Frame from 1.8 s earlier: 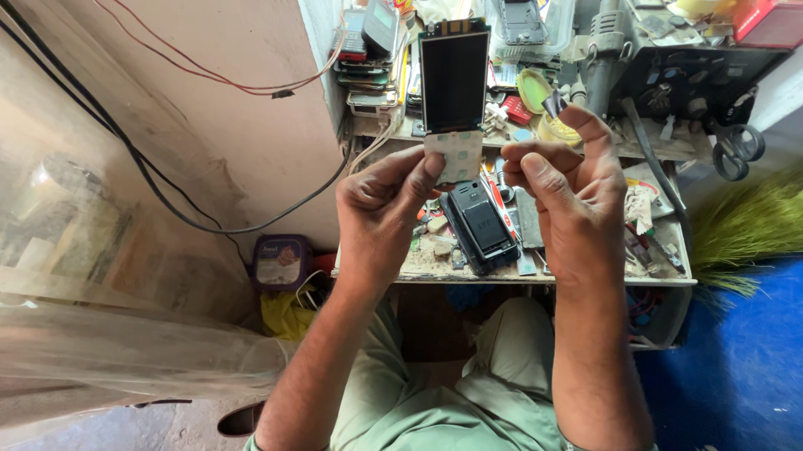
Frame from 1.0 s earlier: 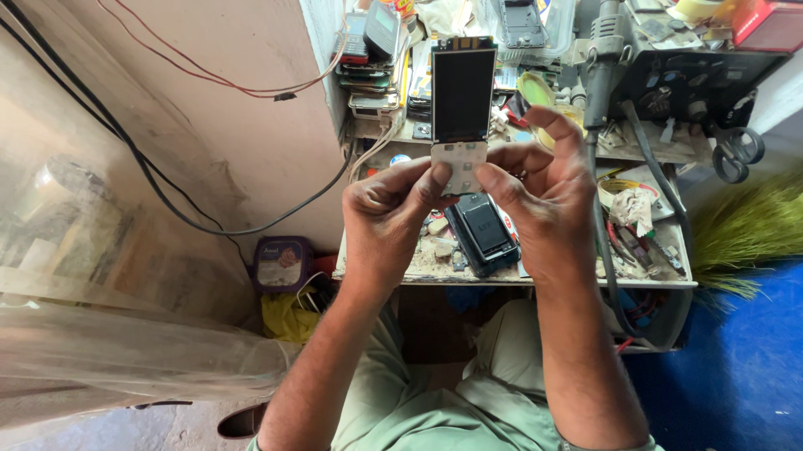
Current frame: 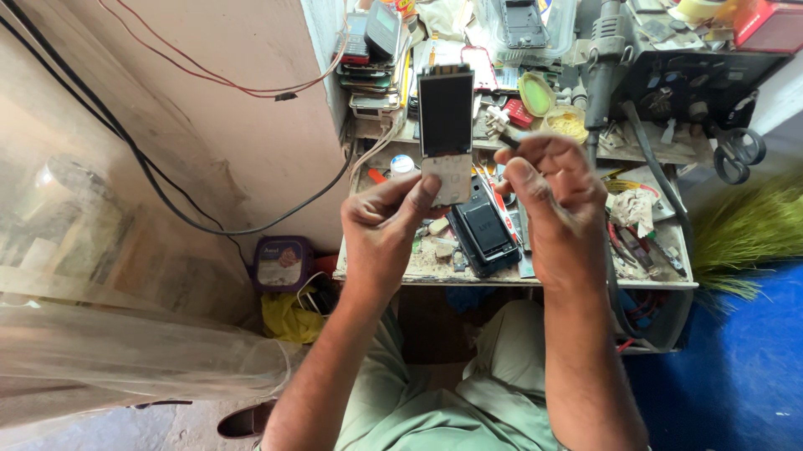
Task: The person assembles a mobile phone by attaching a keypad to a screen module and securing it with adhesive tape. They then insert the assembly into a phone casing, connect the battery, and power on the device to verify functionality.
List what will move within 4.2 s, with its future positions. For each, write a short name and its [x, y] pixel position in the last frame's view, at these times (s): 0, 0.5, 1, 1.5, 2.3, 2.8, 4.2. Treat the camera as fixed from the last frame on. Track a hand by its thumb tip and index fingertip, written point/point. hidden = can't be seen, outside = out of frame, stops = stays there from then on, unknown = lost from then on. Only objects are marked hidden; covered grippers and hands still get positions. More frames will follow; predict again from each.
phone circuit board with screen and white keypad: [447, 135] [446, 165] [445, 167] [445, 170] [445, 172] stops
left hand: [431, 184]/[442, 174] [435, 207]/[443, 196] [436, 209]/[441, 200] [434, 213]/[441, 202] [437, 218]/[441, 209] [438, 222]/[439, 207] [437, 221]/[442, 213]
right hand: [508, 168]/[519, 139] [459, 191]/[456, 188] [456, 189]/[457, 185] [454, 188]/[458, 183] [451, 198]/[457, 173] [448, 199]/[447, 192] [464, 190]/[449, 198]

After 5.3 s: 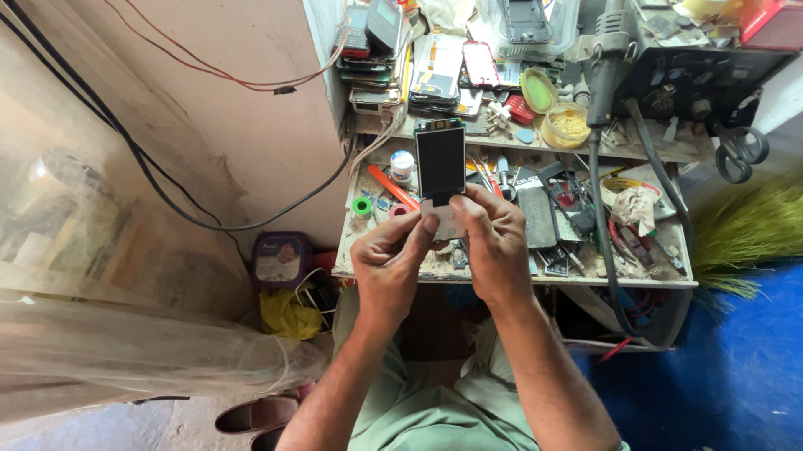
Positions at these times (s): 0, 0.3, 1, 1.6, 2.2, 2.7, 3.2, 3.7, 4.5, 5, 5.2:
phone circuit board with screen and white keypad: [442, 179] [460, 202] [678, 326] [668, 318] [635, 288] [646, 296] [649, 289] [587, 261] [541, 289] [536, 297] [523, 299]
black phone front casing with keypad: hidden hidden hidden [585, 209] [585, 209] [585, 209] [573, 186] [522, 245] [470, 395] [443, 321] [455, 309]
black phone rear housing frame: [572, 207] [572, 207] [588, 214] [545, 176] [501, 191] [470, 198] stops
left hand: [431, 223]/[435, 212] [444, 241]/[450, 234] [567, 202]/[599, 179] [501, 178]/[534, 140] [524, 196]/[526, 162] [559, 167]/[545, 172] [544, 138]/[535, 154] [489, 204]/[487, 213] [451, 343]/[470, 335] [472, 326]/[438, 272] [482, 310]/[464, 272]
right hand: [461, 197]/[441, 193] [479, 240]/[481, 206] [696, 344]/[665, 335] [695, 336]/[658, 321] [654, 310]/[629, 286] [675, 321]/[638, 296] [675, 317]/[632, 287] [590, 289]/[585, 257] [566, 307]/[531, 285] [526, 325]/[522, 274] [516, 325]/[510, 276]

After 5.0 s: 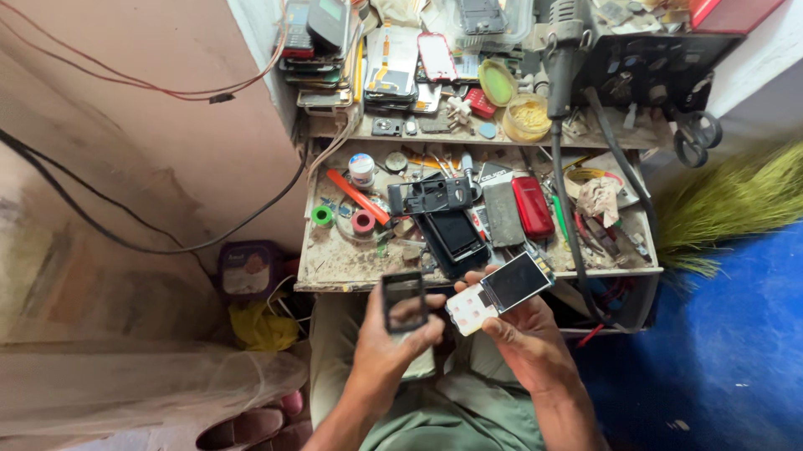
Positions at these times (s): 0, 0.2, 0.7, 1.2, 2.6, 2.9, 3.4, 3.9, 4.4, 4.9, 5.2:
phone circuit board with screen and white keypad: [499, 292] [487, 295] [464, 285] [458, 290] [500, 315] [494, 271] [523, 252] [556, 269] [542, 284] [459, 300] [444, 306]
black phone front casing with keypad: [409, 323] [420, 309] [404, 310] [399, 311] [413, 310] [431, 325] [428, 285] [427, 290] [434, 304] [429, 303] [443, 307]
left hand: [435, 328]/[401, 272] [445, 311]/[428, 270] [436, 309]/[401, 271] [435, 310]/[399, 274] [421, 301]/[428, 282] [428, 286]/[456, 301] [418, 318]/[402, 260] [409, 320]/[400, 264] [414, 331]/[410, 273] [420, 333]/[417, 274] [421, 335]/[419, 276]
right hand: [490, 323]/[486, 269] [480, 324]/[474, 271] [471, 291]/[487, 248] [483, 260]/[477, 251] [499, 328]/[500, 295] [473, 296]/[475, 290] [492, 276]/[490, 270] [587, 292]/[530, 258] [575, 282]/[537, 272] [472, 333]/[462, 299] [462, 337]/[452, 304]

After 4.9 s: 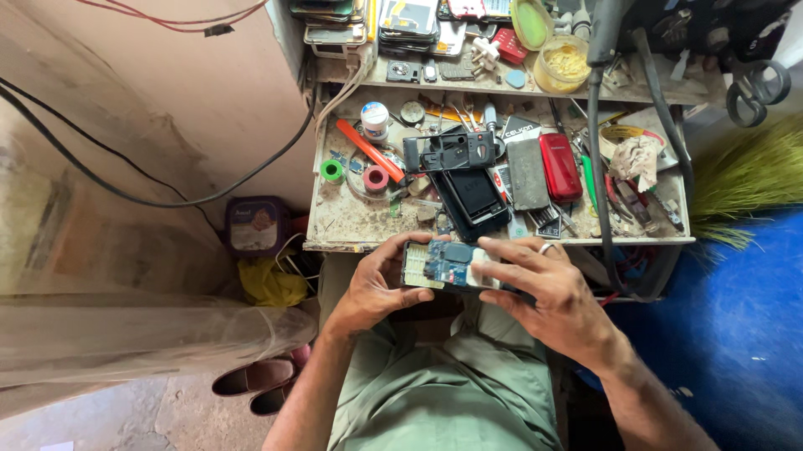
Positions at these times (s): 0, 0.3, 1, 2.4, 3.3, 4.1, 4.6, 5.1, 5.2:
phone circuit board with screen and white keypad: [474, 267] [458, 272] [458, 276] [450, 293] [449, 285] [441, 282] [432, 246] stops
black phone front casing with keypad: [442, 268] [456, 274] [458, 277] [449, 295] [448, 288] [440, 284] [431, 248] stops
left hand: [431, 298]/[430, 238] [432, 301]/[432, 240] [438, 306]/[441, 247] [442, 317]/[448, 294] [446, 301]/[455, 275] [447, 290]/[453, 280] [436, 250]/[436, 239] [431, 243]/[437, 232] [431, 245]/[437, 232]
right hand: [486, 301]/[478, 265] [475, 305]/[467, 270] [470, 308]/[463, 271] [487, 289]/[488, 261] [470, 270]/[480, 251] [457, 267]/[449, 251] [448, 254]/[442, 239] [450, 239]/[441, 232] [449, 239]/[443, 233]

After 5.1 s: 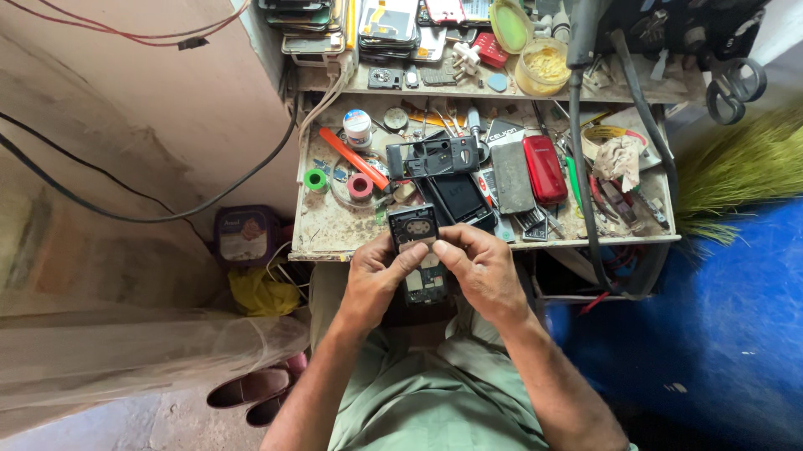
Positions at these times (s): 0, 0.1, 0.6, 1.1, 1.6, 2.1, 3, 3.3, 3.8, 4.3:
phone circuit board with screen and white keypad: [419, 254] [420, 253] [416, 266] [415, 249] [408, 252] [397, 253] [399, 280] [374, 245] [385, 246] [403, 266]
black phone front casing with keypad: [419, 256] [420, 255] [416, 267] [415, 251] [408, 253] [397, 255] [399, 281] [374, 246] [385, 247] [403, 267]
red and white toothbrush: [484, 187] [484, 187] [484, 187] [484, 187] [484, 187] [484, 187] [484, 187] [484, 187] [500, 146] [485, 228]
left hand: [420, 250]/[426, 238] [419, 252]/[425, 239] [410, 241]/[407, 226] [405, 248]/[397, 228] [394, 249]/[383, 241] [384, 252]/[372, 248] [393, 284]/[396, 261] [372, 247]/[372, 220] [382, 246]/[384, 220] [401, 264]/[400, 226]
right hand: [439, 245]/[430, 238] [438, 246]/[432, 239] [424, 253]/[423, 246] [443, 247]/[432, 238] [445, 265]/[435, 245] [452, 274]/[440, 248] [481, 235]/[471, 219] [505, 179]/[508, 172] [505, 159]/[520, 161] [528, 244]/[506, 222]

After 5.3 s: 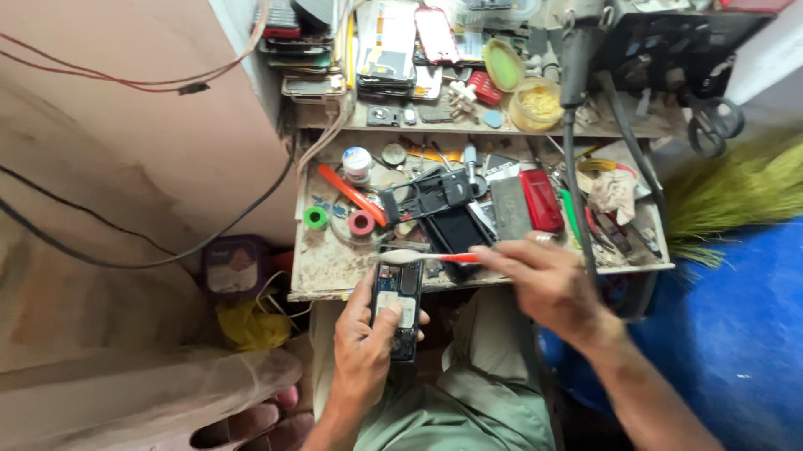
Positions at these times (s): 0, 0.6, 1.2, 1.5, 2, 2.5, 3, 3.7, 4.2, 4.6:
phone circuit board with screen and white keypad: [397, 304] [376, 301] [354, 305] [370, 312] [365, 305] [380, 290] [376, 291] [374, 292] [390, 309] [408, 327]
black phone front casing with keypad: [397, 306] [376, 302] [354, 306] [370, 313] [365, 306] [373, 288] [368, 290] [366, 290] [387, 309] [405, 331]
black phone rear housing frame: [425, 197] [425, 197] [425, 197] [425, 197] [443, 187] [374, 282] [369, 284] [366, 283] [388, 305] [406, 326]
red and white toothbrush: [454, 257] [468, 251] [515, 211] [503, 188] [498, 202] [491, 219] stops
left hand: [396, 301]/[392, 264] [376, 298]/[372, 264] [355, 305]/[352, 270] [371, 316]/[364, 271] [359, 311]/[358, 267] [334, 295]/[356, 251] [358, 291]/[350, 253] [361, 292]/[349, 254] [375, 299]/[390, 268] [395, 344]/[398, 313]
right hand: [514, 261]/[476, 249] [520, 252]/[489, 241] [558, 231]/[542, 213] [519, 211]/[524, 177] [454, 207]/[444, 165] [390, 325]/[412, 284] [383, 331]/[409, 291] [389, 332]/[408, 294] [420, 300]/[427, 264] [436, 291]/[424, 281]

